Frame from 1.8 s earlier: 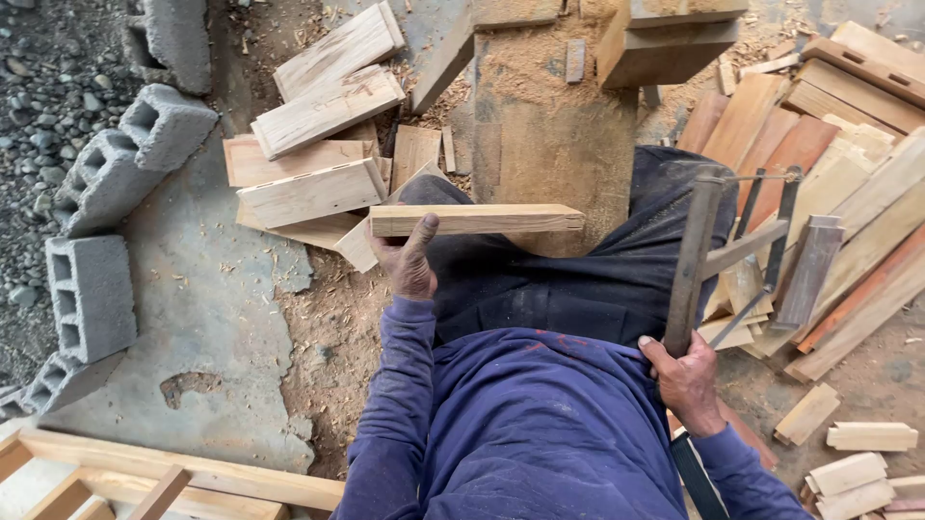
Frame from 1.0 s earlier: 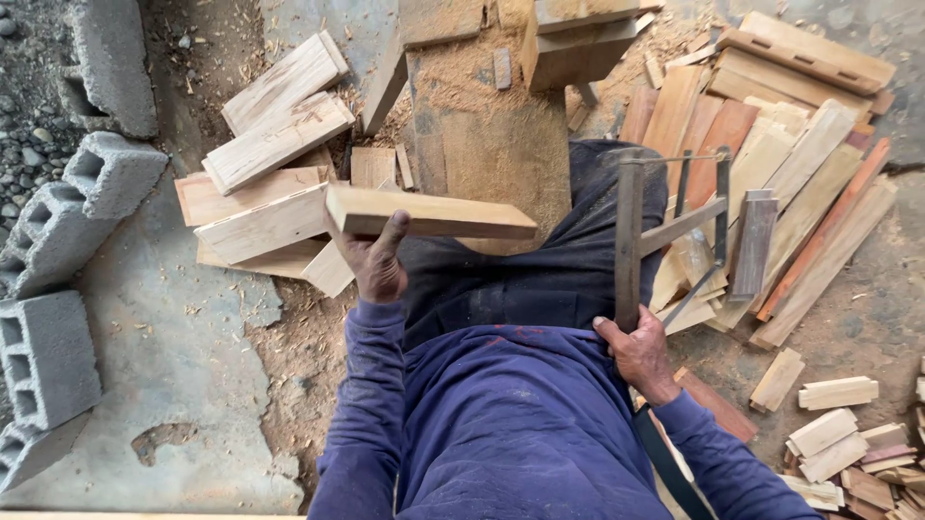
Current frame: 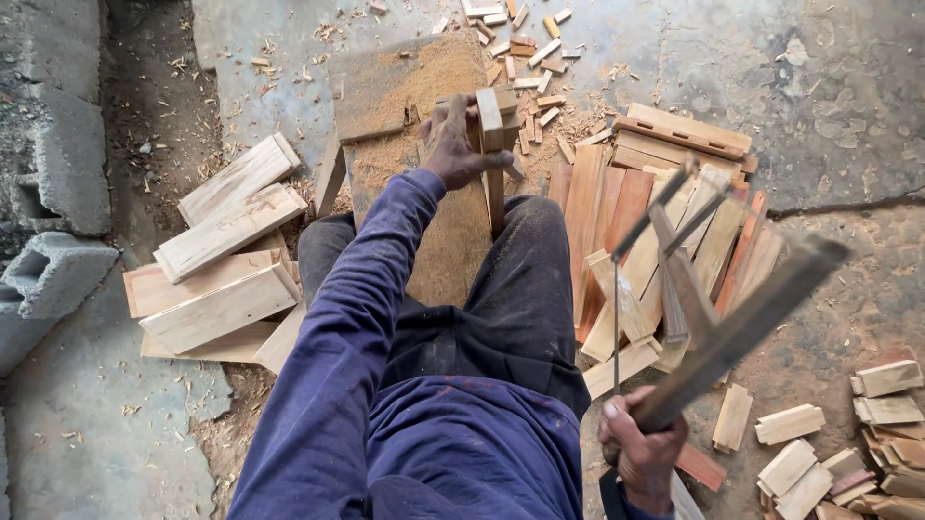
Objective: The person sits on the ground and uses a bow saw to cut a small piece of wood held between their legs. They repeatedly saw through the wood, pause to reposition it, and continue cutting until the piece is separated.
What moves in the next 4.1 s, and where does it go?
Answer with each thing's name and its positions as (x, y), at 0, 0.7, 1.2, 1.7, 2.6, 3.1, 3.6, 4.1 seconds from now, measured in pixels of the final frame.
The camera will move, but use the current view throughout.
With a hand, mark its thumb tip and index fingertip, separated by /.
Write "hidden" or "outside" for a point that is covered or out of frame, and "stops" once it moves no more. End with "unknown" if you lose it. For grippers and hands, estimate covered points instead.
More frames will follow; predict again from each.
short light wooden board: (491, 142) (485, 155) (484, 157) (480, 157) (486, 156) (485, 158) (488, 161) (482, 166)
wooden-framed bow saw: (685, 274) (685, 164) (691, 151) (673, 151) (650, 128) (624, 71) (645, 117) (613, 76)
left hand: (509, 161)/(475, 99) (501, 178)/(470, 95) (493, 182)/(481, 106) (490, 180)/(469, 104) (495, 180)/(480, 107) (494, 181)/(477, 107) (496, 184)/(480, 112) (493, 188)/(451, 89)
right hand: (609, 404)/(627, 400) (599, 399)/(616, 386) (606, 377)/(621, 365) (605, 378)/(617, 363) (602, 366)/(610, 358) (548, 191)/(560, 192) (608, 337)/(611, 339) (541, 188)/(552, 192)

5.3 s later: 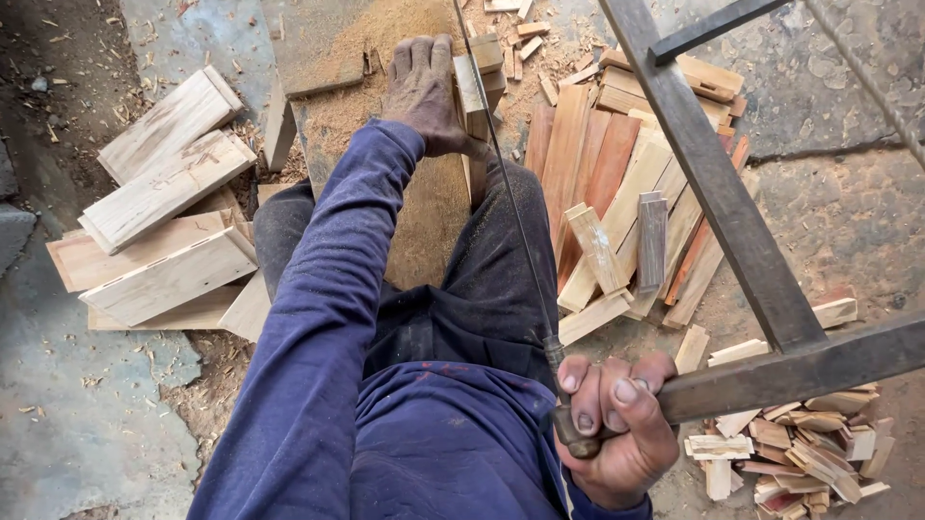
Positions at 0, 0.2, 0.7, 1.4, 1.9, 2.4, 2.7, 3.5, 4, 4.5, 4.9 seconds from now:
wooden-framed bow saw: (688, 123) (676, 99) (667, 79) (659, 77) (645, 58) (640, 34) (646, 50) (682, 88) (684, 142) (684, 143) (678, 102)
left hand: (492, 163)/(439, 36) (491, 162)/(440, 36) (487, 163)/(439, 43) (490, 165)/(441, 50) (488, 164)/(438, 44) (486, 161)/(438, 40) (485, 163)/(430, 40) (473, 103)/(437, 56) (475, 108)/(435, 60) (471, 113)/(430, 59) (478, 107)/(433, 55)
right hand: (628, 384)/(640, 396) (610, 324)/(623, 338) (592, 301)/(612, 318) (600, 306)/(620, 324) (575, 250)/(590, 275) (551, 185)/(566, 201) (560, 194)/(576, 212) (577, 220)/(593, 230) (626, 381)/(636, 381) (624, 364)/(632, 368) (580, 251)/(592, 257)

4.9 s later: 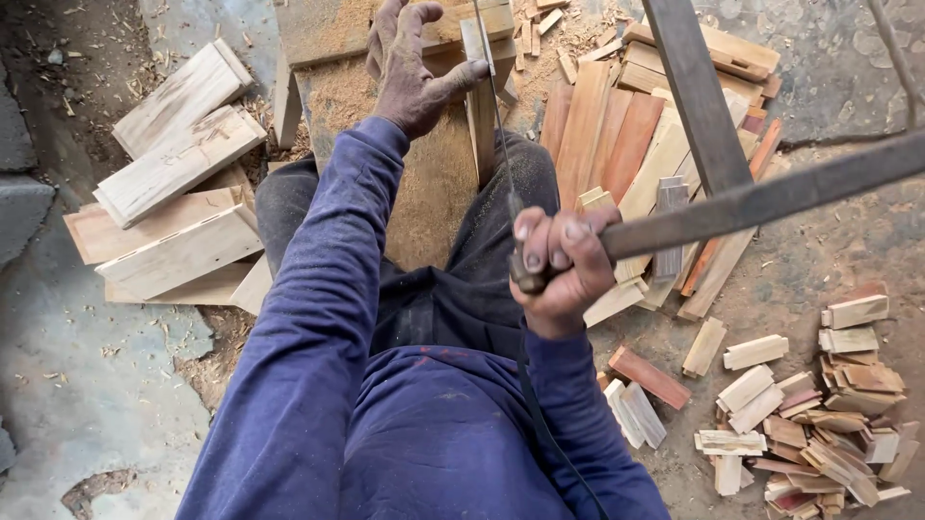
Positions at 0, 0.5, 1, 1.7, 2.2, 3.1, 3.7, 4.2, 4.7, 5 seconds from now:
wooden-framed bow saw: (689, 65) (683, 92) (688, 122) (668, 23) (682, 106) (671, 27) (686, 65) (680, 69) outside (694, 84)
left hand: (484, 76)/(438, 20) (487, 84)/(443, 20) (487, 85)/(438, 21) (495, 151)/(437, 6) (492, 144)/(445, 14) (494, 142)/(447, 15) (497, 142)/(449, 15) (496, 144)/(448, 18) (487, 136)/(449, 18) (498, 142)/(450, 16)
right hand: (577, 227)/(590, 234) (601, 331)/(608, 336) (600, 375)/(609, 376) (558, 195)/(566, 206) (594, 390)/(595, 402) (576, 242)/(580, 263) (615, 354)/(611, 370) (631, 392)/(621, 401) (569, 127)/(566, 157) (630, 398)/(624, 415)

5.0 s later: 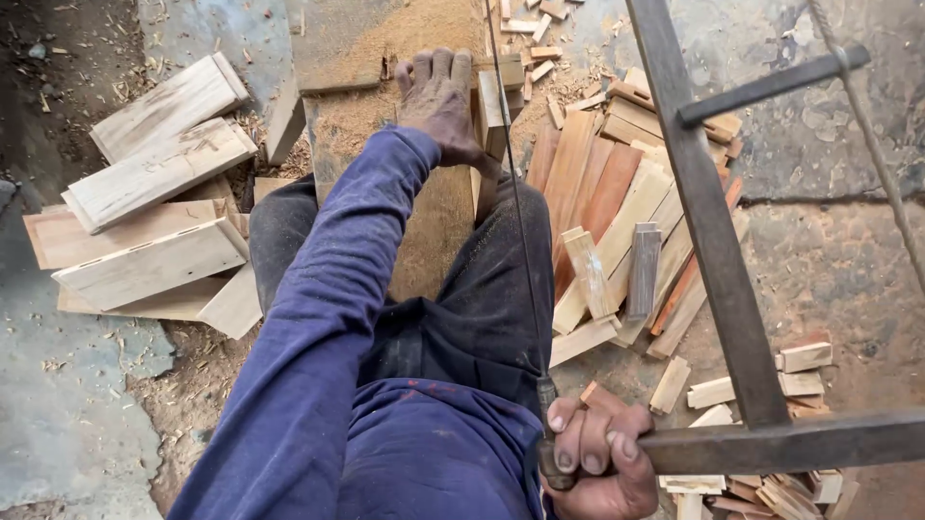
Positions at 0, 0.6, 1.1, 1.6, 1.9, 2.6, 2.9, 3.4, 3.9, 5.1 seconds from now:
wooden-framed bow saw: (692, 152) (684, 160) (672, 115) (671, 67) (676, 60) (676, 91) (676, 127) (679, 91) (672, 35) (690, 126)
right hand: (629, 428)/(620, 443) (619, 446)/(608, 447) (592, 354)/(583, 373) (575, 210)/(565, 221) (585, 213)/(567, 224) (580, 250)/(572, 275) (602, 391)/(594, 399) (595, 288)/(577, 315) (581, 174)/(563, 204) (624, 394)/(613, 403)

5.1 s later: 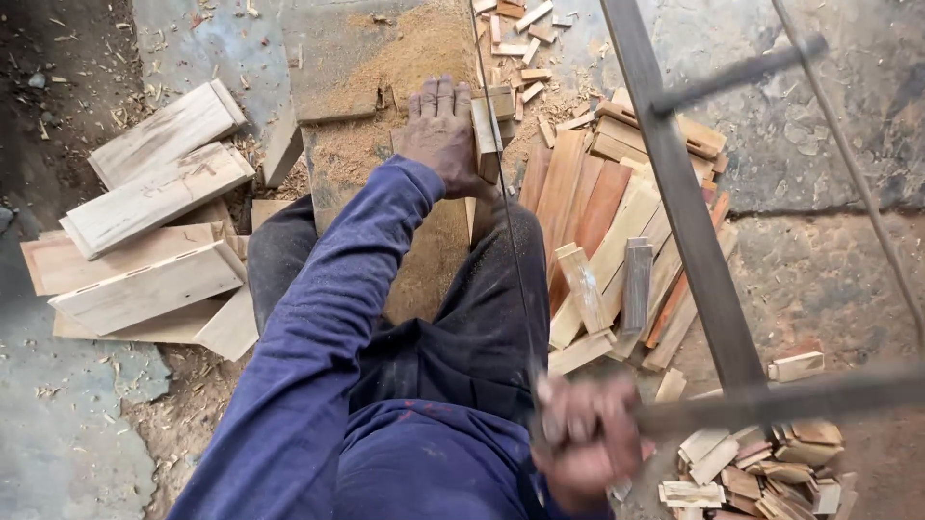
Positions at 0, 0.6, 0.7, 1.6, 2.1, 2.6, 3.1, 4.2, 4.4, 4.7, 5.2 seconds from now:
wooden-framed bow saw: (669, 147) (668, 141) (655, 86) (648, 46) (650, 72) (642, 69) (697, 203) (660, 106) (683, 180) (661, 86) (653, 77)
right hand: (617, 404)/(607, 414) (630, 393)/(615, 411) (586, 231)/(579, 261) (572, 147)/(559, 183) (571, 175)/(568, 209) (598, 194)/(570, 217) (674, 505)/(652, 506) (603, 261)/(588, 291) (641, 452)/(617, 447) (578, 187)/(564, 214) (578, 182)/(565, 204)

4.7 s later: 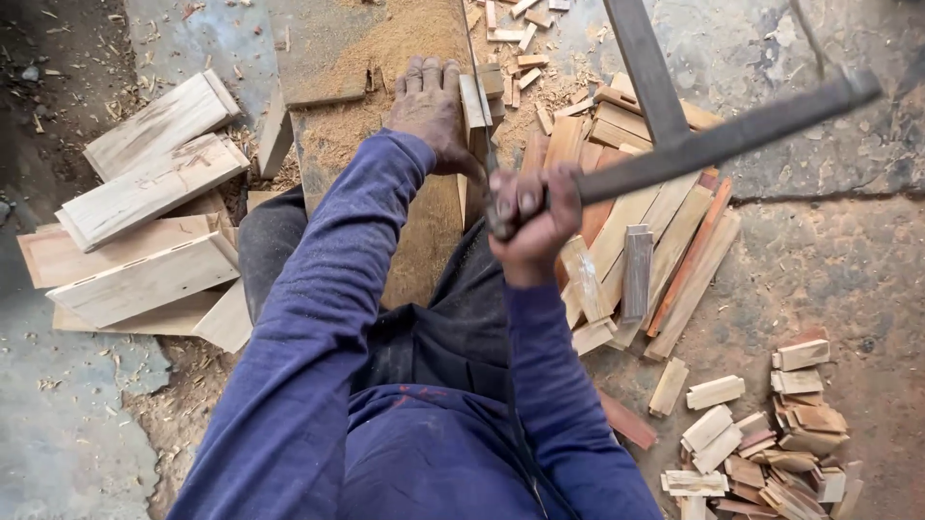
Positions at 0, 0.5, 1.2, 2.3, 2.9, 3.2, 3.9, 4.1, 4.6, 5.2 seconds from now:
wooden-framed bow saw: (645, 61) (637, 52) (631, 41) (650, 124) (649, 117) (635, 44) (635, 38) (647, 120) (631, 22) (627, 16)
right hand: (563, 166)/(550, 194) (564, 162)/(550, 185) (560, 161)/(542, 174) (587, 361)/(579, 382) (583, 342)/(569, 351) (566, 191)/(546, 199) (579, 178)/(548, 200) (619, 382)/(590, 396) (580, 163)/(551, 187) (577, 136)/(545, 163)

